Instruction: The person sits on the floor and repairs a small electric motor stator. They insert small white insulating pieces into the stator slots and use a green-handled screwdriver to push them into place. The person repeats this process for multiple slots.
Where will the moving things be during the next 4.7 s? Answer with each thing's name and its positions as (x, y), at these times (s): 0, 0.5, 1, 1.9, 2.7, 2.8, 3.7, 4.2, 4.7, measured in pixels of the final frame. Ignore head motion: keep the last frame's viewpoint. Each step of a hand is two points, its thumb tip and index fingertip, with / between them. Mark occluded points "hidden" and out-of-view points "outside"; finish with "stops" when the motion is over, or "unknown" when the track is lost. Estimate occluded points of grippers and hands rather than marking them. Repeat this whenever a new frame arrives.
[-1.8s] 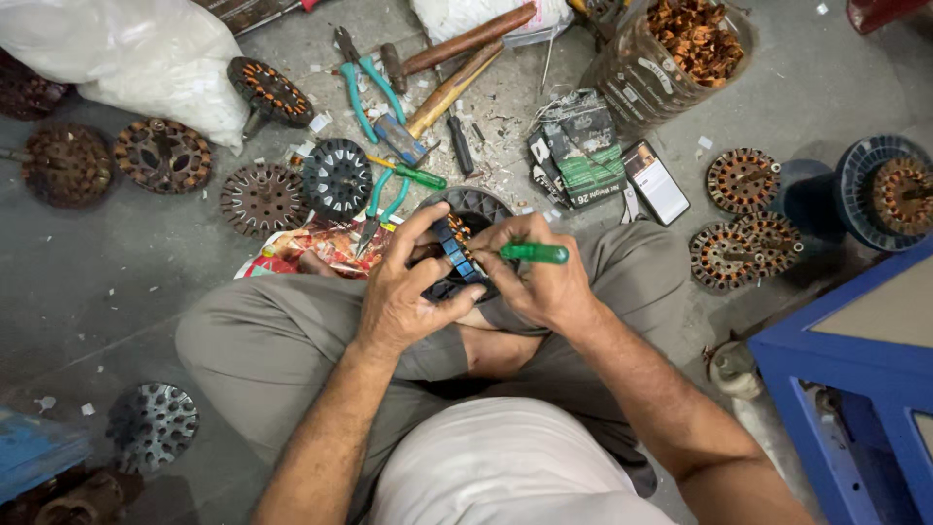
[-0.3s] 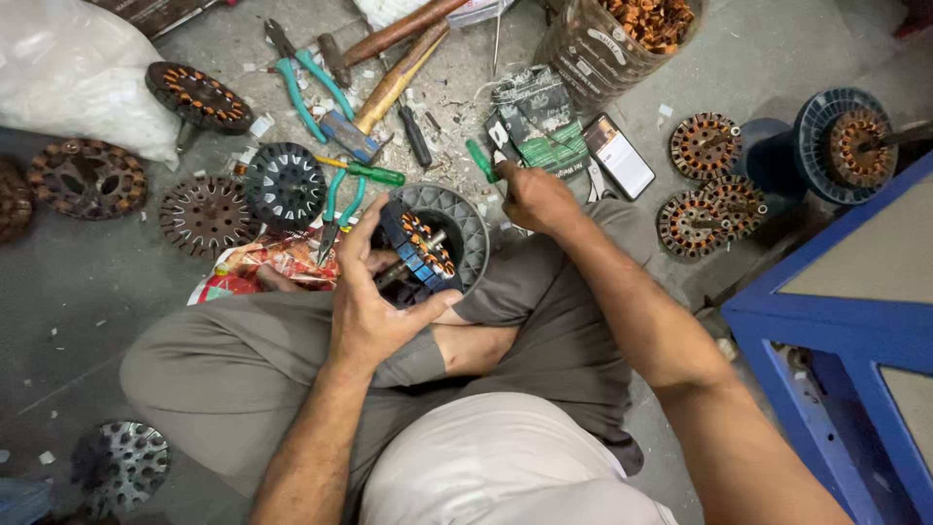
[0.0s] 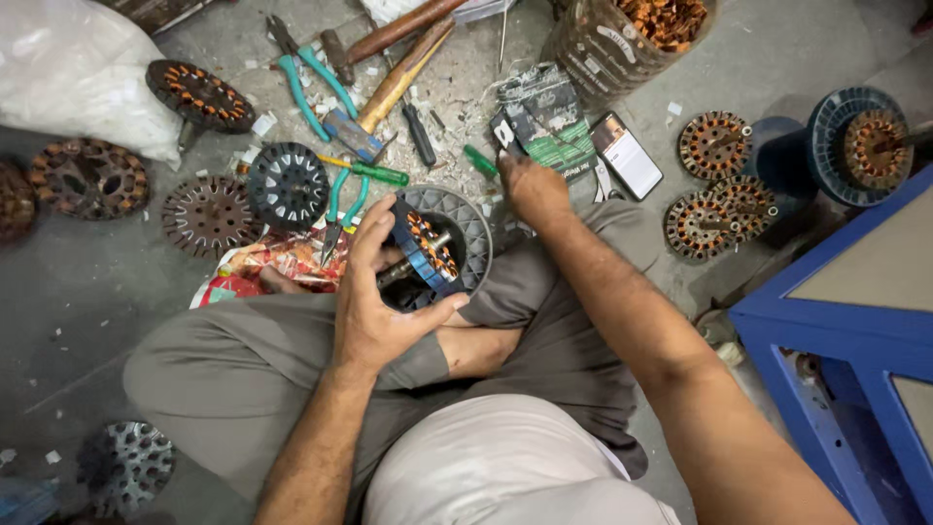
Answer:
small white insulating piece: hidden hidden hidden hidden (492, 354) (486, 355) (469, 331) (469, 335) (458, 289)
left hand: (463, 299)/(386, 214) (451, 311)/(374, 228) (408, 311)/(399, 295) (432, 329)/(429, 316) (483, 364)/(481, 346) (478, 364)/(478, 351) (459, 342)/(456, 322) (458, 346)/(453, 332) (425, 307)/(412, 279)
right hand: (506, 170)/(510, 167) (508, 201)/(511, 193) (516, 187)/(512, 179) (493, 208)/(488, 206) (501, 363)/(503, 344) (498, 365)/(498, 343) (488, 344)/(477, 324) (483, 340)/(476, 321) (472, 298)/(463, 279)

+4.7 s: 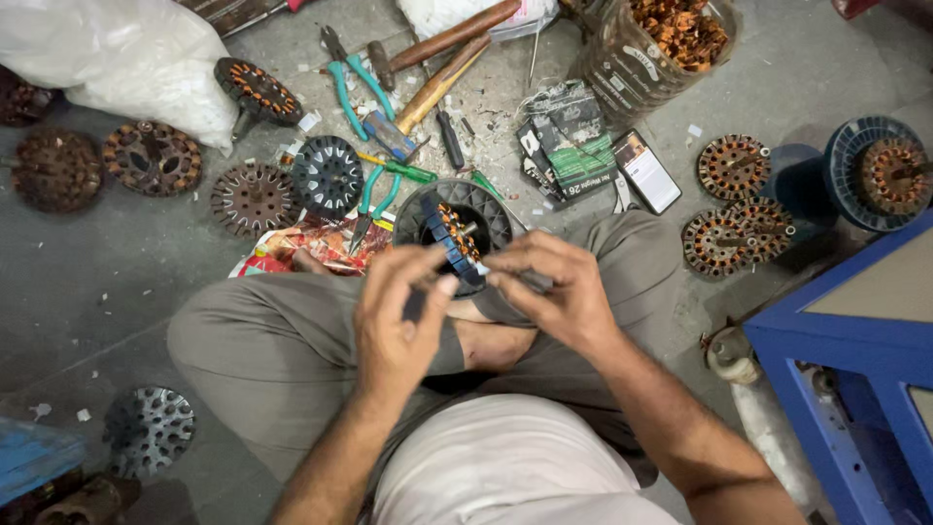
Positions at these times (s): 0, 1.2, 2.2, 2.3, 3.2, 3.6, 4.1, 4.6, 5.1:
blue motor stator with copper windings: (455, 239) (440, 235) (443, 240) (443, 242) (442, 238) (442, 235) (447, 233) (437, 232) (433, 235)
small white insulating piece: (483, 270) hidden hidden hidden hidden hidden hidden (454, 248) (452, 255)
left hand: (450, 282)/(440, 255) (438, 252)/(433, 200) (447, 267)/(434, 203) (447, 267)/(434, 203) (441, 266)/(434, 202) (437, 265)/(431, 199) (440, 269)/(427, 201) (434, 267)/(405, 226) (432, 266)/(423, 256)
right hand: (495, 280)/(487, 260) (475, 258)/(462, 239) (474, 260)/(460, 236) (473, 262)/(459, 237) (470, 258)/(463, 246) (470, 257)/(458, 248) (468, 262)/(457, 252) (467, 251)/(461, 238) (459, 255)/(454, 244)

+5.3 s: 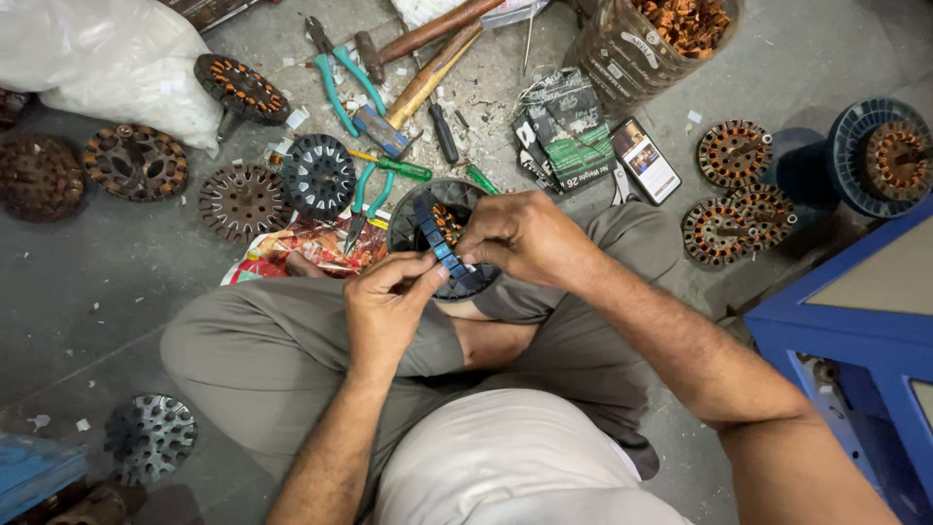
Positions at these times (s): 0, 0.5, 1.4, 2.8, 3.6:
green-handled screwdriver: (491, 188) (494, 191) (497, 194) (520, 263) (521, 238)
left hand: (440, 270)/(431, 260) (442, 266)/(431, 255) (392, 250)/(382, 225) (446, 262)/(430, 193) (446, 263)/(430, 200)
right hand: (468, 259)/(461, 249) (459, 264)/(452, 233) (512, 200)/(512, 188) (491, 263)/(518, 243) (488, 250)/(516, 227)

